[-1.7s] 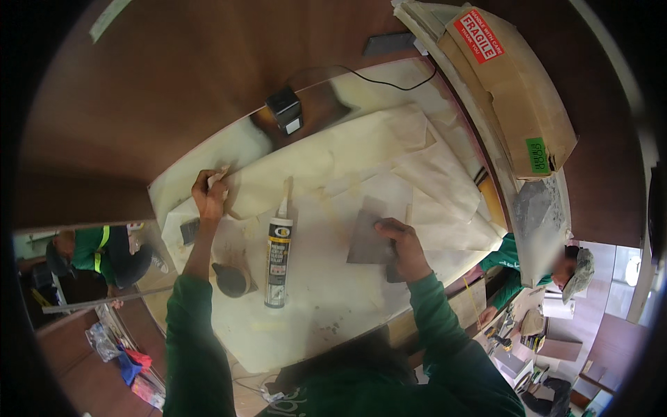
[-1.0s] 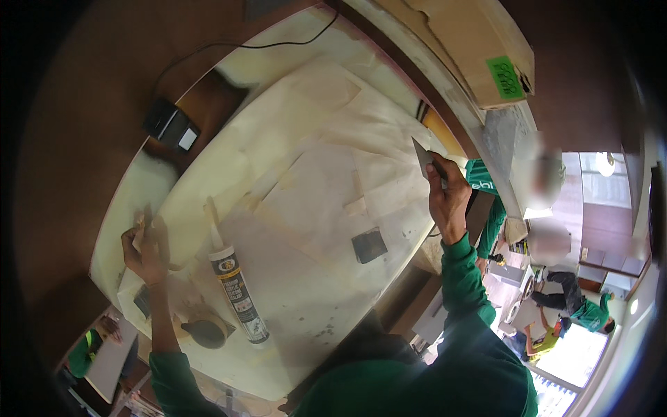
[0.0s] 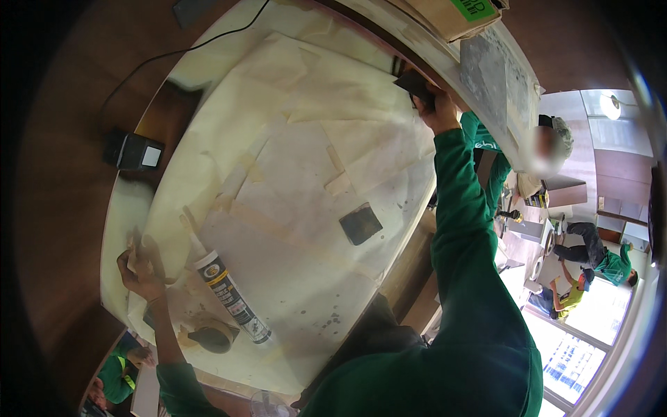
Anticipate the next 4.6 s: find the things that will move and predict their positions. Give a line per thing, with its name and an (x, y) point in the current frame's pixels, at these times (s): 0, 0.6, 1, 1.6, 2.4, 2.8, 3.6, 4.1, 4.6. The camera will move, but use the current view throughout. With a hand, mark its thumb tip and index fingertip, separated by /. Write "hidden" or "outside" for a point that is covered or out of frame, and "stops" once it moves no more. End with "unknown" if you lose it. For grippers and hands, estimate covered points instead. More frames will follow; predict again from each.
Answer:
large dark metal scraper blade: (414, 85) (416, 79) (413, 82) (364, 113) stops
left hand: (135, 256)/(132, 250) (137, 254)/(134, 247) (136, 258)/(132, 252) (136, 258)/(132, 253) (146, 253)/(138, 253) (150, 253)/(141, 252) (139, 260)/(136, 257) stops
right hand: (428, 82)/(424, 77) (430, 81)/(432, 76) (428, 80)/(425, 76) (404, 73)/(402, 69) (408, 54)/(424, 57) (415, 54)/(410, 56) (405, 47)/(402, 59) (395, 42)/(397, 48) (388, 26)/(390, 34)

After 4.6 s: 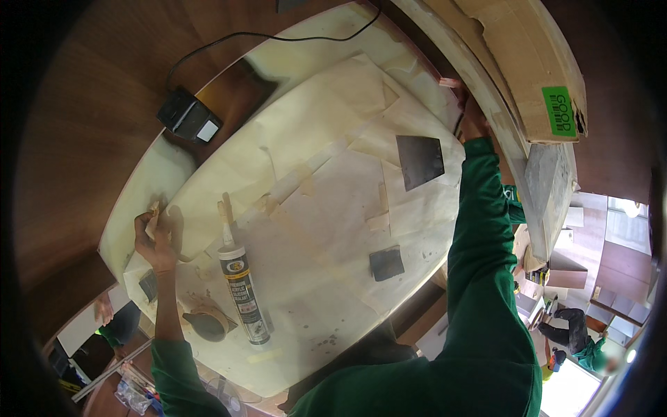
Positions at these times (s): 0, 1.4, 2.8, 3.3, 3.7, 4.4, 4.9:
stained strip of masking tape: (450, 83) (437, 75) (419, 49) hidden hidden hidden hidden
right hand: (465, 84)/(463, 91) (445, 61)/(459, 61) (417, 37)/(425, 31) (405, 37)/(424, 38) (408, 30)/(411, 34) (410, 31)/(416, 28) (409, 15)/(410, 9)

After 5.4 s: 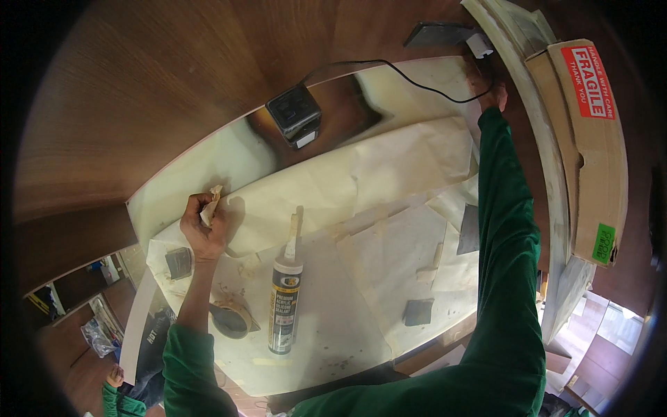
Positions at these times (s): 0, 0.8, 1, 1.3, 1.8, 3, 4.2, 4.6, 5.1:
crumpled wad of masking tape: (211, 207) (206, 210) (212, 205) (210, 204) (206, 194) outside outside outside outside
stained strip of masking tape: hidden (483, 90) (501, 108) (513, 156) (481, 297) outside hidden hidden hidden
left hand: (217, 209)/(211, 200) (211, 212)/(208, 204) (215, 209)/(212, 201) (213, 206)/(211, 199) (199, 173)/(204, 173) outside outside outside outside
right hand: (482, 72)/(486, 71) (478, 95)/(487, 82) (493, 102)/(497, 94) (534, 159)/(522, 146) (513, 308)/(493, 308) outside outside/(302, 403) outside outside

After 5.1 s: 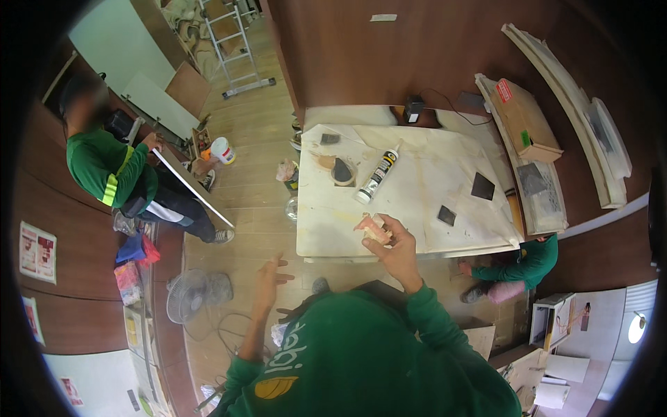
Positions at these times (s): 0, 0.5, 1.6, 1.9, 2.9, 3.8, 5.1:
crumpled wad of masking tape: (375, 230) (315, 273) (302, 273) (306, 277) (299, 294) (229, 245) (348, 303)
left hand: (274, 258)/(281, 254) (302, 241)/(330, 246) (311, 257)/(317, 260) (313, 262)/(319, 263) (310, 297)/(317, 286) (243, 243)/(251, 244) (354, 282)/(352, 288)
right hand: (364, 242)/(376, 217) (309, 290)/(318, 237) (319, 269)/(341, 223) (336, 272)/(343, 245) (300, 278)/(301, 263) (415, 281)/(414, 271) (510, 234)/(509, 241)

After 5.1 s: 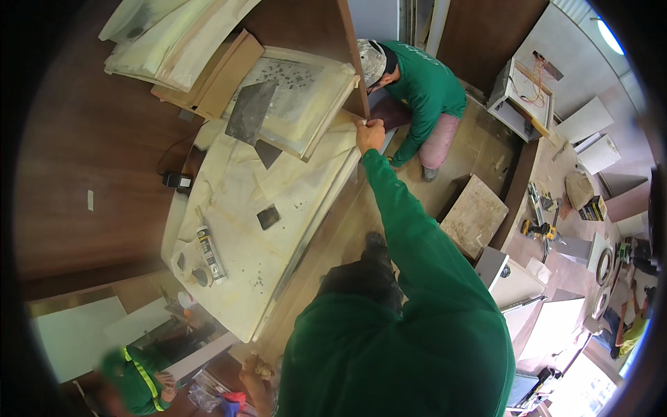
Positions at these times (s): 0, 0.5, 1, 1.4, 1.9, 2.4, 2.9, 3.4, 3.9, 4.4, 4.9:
large dark metal scraper blade: (268, 153) (268, 153) (268, 153) (270, 147) (263, 201) (236, 240) stops
crumpled wad of masking tape: (264, 369) (271, 362) (306, 354) (350, 370) (337, 355) (300, 317) (273, 313) (244, 322) (225, 328) (220, 316) (224, 286)
left hand: (252, 355)/(256, 359) (257, 346)/(261, 342) (271, 347)/(280, 345) (309, 373)/(316, 372) (306, 377)/(297, 366) (252, 366)/(243, 355) (221, 361)/(212, 355) (183, 345)/(189, 343) (181, 347)/(190, 346) (179, 346)/(185, 333) (167, 337)/(175, 328)
right hand: (357, 121)/(367, 125) (367, 124)/(368, 125) (322, 159)/(323, 159) (275, 152)/(294, 121) (261, 194)/(267, 189) (232, 355)/(220, 348) (205, 339)/(210, 337) (183, 354)/(174, 344) (193, 339)/(197, 333) (193, 336)/(190, 325) (174, 320)/(177, 306)

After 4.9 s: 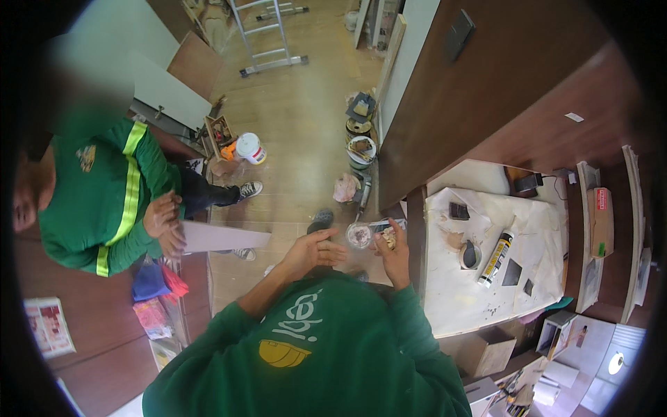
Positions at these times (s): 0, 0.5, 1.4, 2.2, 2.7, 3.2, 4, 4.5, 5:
crumpled wad of masking tape: (389, 239) (339, 231) (304, 185) (330, 173) stops
dark rounded piece of sandpaper: (469, 254) (469, 254) (469, 254) (469, 254) (469, 254) (475, 251) (489, 259) (490, 260) (481, 260)
left hand: (326, 232)/(339, 231) (335, 199)/(338, 198) (313, 155)/(310, 158) (312, 182)/(311, 186) (295, 203)/(300, 205) (296, 243)/(298, 243) (329, 225)/(325, 218) (335, 218)/(330, 212) (412, 238)/(410, 235)
right hand: (377, 236)/(387, 223) (327, 212)/(353, 189) (357, 254)/(367, 256) (366, 264)/(375, 267) (459, 259)/(467, 260) (469, 250)/(474, 246) (484, 269)/(490, 262) (491, 268)/(493, 262) (478, 267)/(481, 262)

